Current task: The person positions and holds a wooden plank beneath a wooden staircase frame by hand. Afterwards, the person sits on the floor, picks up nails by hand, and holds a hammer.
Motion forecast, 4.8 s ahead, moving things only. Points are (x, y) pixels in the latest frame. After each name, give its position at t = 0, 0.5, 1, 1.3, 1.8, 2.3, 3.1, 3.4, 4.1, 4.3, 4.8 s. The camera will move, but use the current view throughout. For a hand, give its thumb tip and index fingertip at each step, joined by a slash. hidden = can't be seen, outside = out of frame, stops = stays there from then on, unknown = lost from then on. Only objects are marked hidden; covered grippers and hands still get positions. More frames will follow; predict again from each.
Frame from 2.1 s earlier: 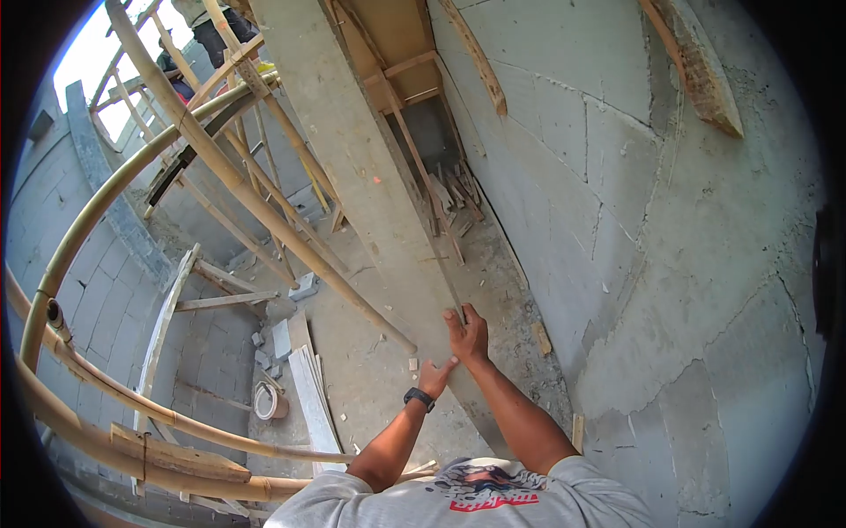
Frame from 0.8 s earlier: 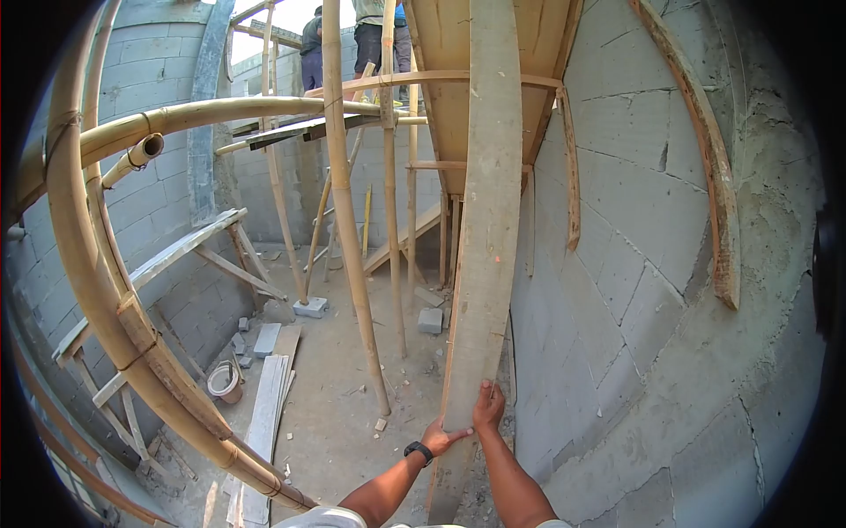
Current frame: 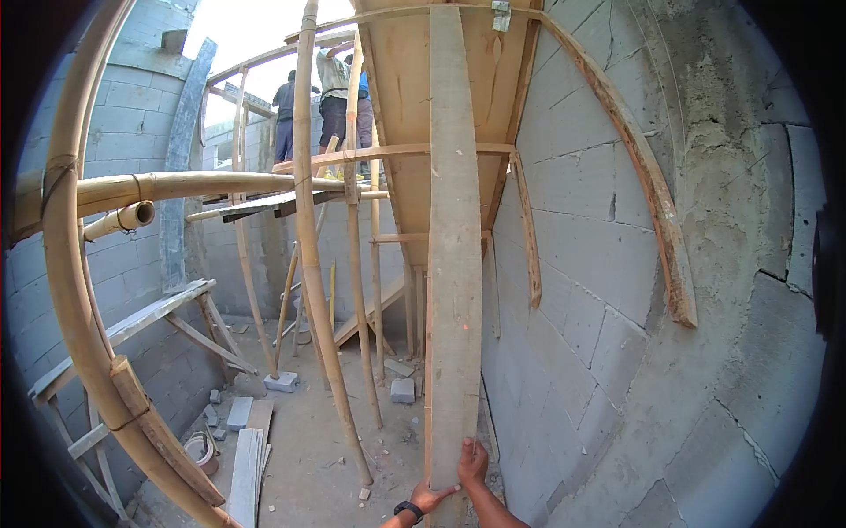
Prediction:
long wide grey wooden plank: (455, 297) (459, 300) (474, 337) (480, 333) (470, 340) (458, 318) (454, 289) (456, 288) (452, 337) (451, 350) (463, 372)

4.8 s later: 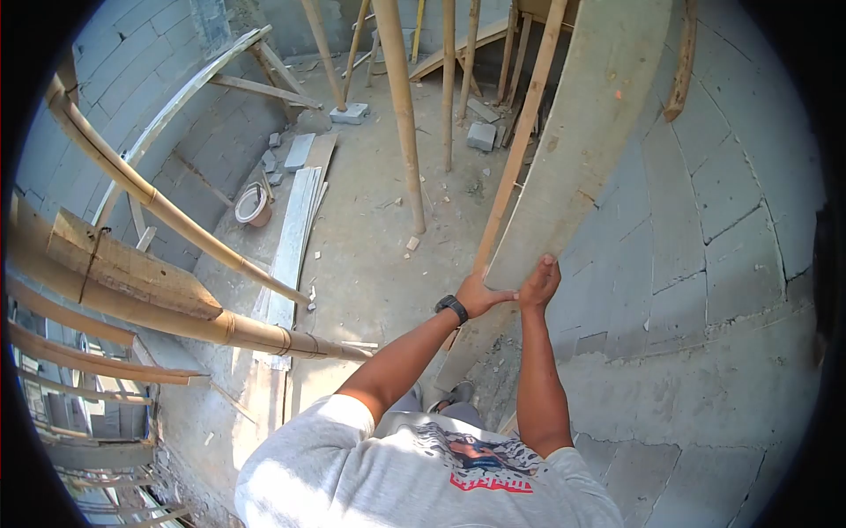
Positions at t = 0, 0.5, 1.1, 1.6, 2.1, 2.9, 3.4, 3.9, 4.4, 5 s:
long wide grey wooden plank: (575, 152) (584, 175) (599, 162) (597, 154) (602, 133) (581, 155) (584, 157) (581, 153) (583, 166) (604, 141)
left hand: (515, 296)/(503, 270) (514, 297)/(495, 273) (511, 298)/(491, 275) (510, 292)/(488, 270) (516, 300)/(496, 275) (516, 300)/(499, 276) (516, 298)/(500, 278) (518, 297)/(502, 277) (512, 296)/(498, 276) (480, 203)/(479, 213)
right hand: (547, 256)/(535, 258) (554, 258)/(538, 263) (556, 262)/(541, 256) (556, 258)/(536, 253) (552, 260)/(543, 274) (551, 258)/(539, 271) (551, 257)/(540, 270) (550, 260)/(539, 273) (552, 258)/(540, 270) (551, 259)/(538, 260)

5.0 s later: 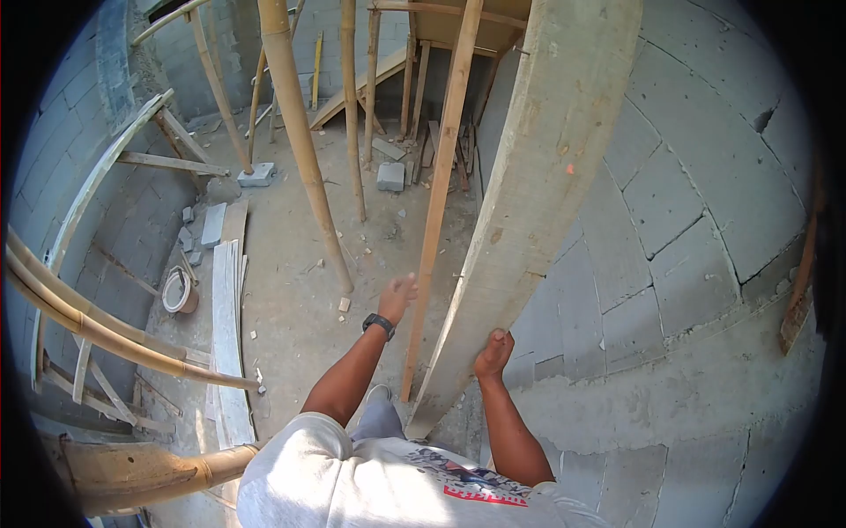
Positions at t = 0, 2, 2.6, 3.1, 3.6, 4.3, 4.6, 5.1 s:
long wide grey wooden plank: (535, 191) (623, 108) (609, 93) (593, 78) (541, 81) (491, 122) (481, 145) (478, 162)
left hand: (411, 274)/(410, 282) (455, 173)/(440, 164) unknown
right hand: (501, 330)/(486, 327) (519, 340)/(513, 333) unknown

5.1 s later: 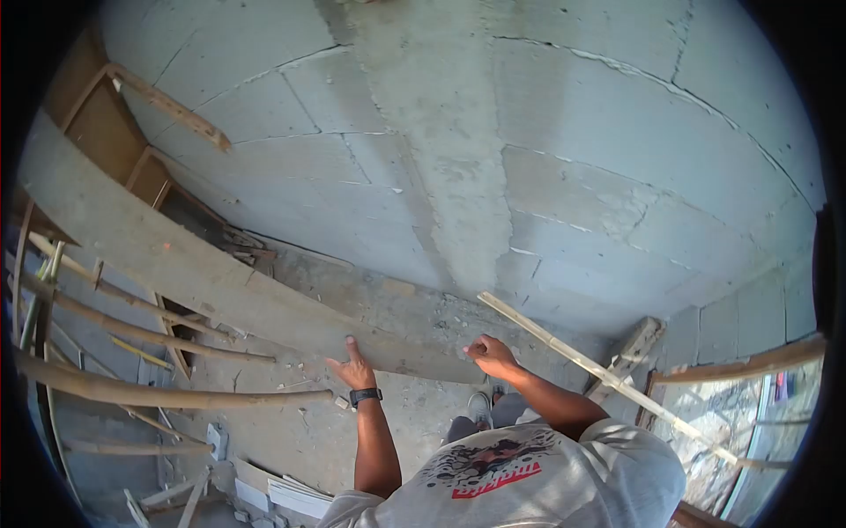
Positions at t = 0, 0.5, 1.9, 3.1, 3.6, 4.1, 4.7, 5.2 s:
long wide grey wooden plank: (198, 275) (334, 324) hidden (494, 402) (494, 402) hidden hidden hidden
left hand: (349, 337)/(329, 342) (436, 374)/(403, 389) (645, 526)/(640, 517) (614, 454)/(609, 445) (617, 446)/(613, 437) stops
right hand: (466, 351)/(476, 351) (551, 422)/(555, 423) outside (672, 449)/(675, 447) (665, 452)/(671, 447) stops

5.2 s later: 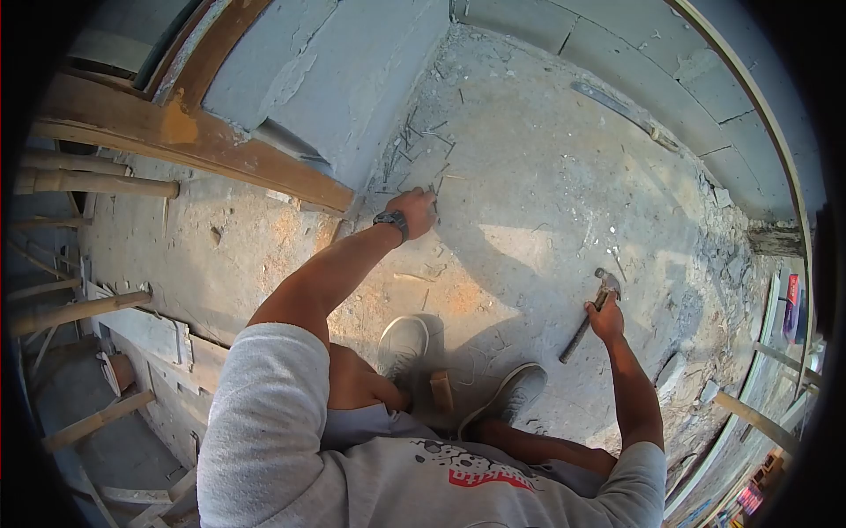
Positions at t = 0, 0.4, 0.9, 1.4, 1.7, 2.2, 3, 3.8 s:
bunch of metal nails: (434, 195) (439, 192) (440, 181) (442, 170) (445, 230) (426, 292) (409, 189) (431, 181)
left hand: (434, 217)/(430, 198) (440, 212)/(428, 196) (430, 202)/(424, 199) (437, 186)/(434, 178) (441, 241)/(436, 233) (427, 306)/(414, 291) (413, 199)/(406, 193) (435, 190)/(433, 188)

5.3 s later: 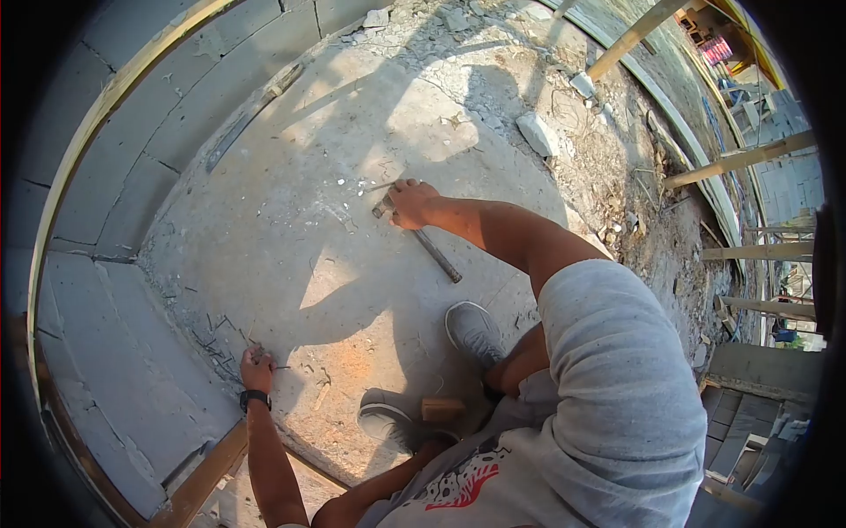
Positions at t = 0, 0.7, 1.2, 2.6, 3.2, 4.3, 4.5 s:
claw hammer with dark handle: (422, 238) (422, 238) (422, 238) (409, 246) (408, 249) (396, 244) (396, 244)
bunch of metal nails: (260, 355) (261, 361) (259, 360) (237, 339) hidden hidden hidden
left hand: (266, 355)/(259, 345) (266, 362)/(261, 352) (267, 359)/(261, 352) (245, 340)/(240, 344) (240, 335)/(236, 340) (260, 357)/(256, 353) (255, 360)/(252, 356)
right hand: (393, 222)/(395, 195) (386, 219)/(391, 194) (388, 216)/(391, 191) (405, 225)/(396, 198) (411, 235)/(396, 202) (417, 259)/(425, 240) (418, 246)/(424, 234)

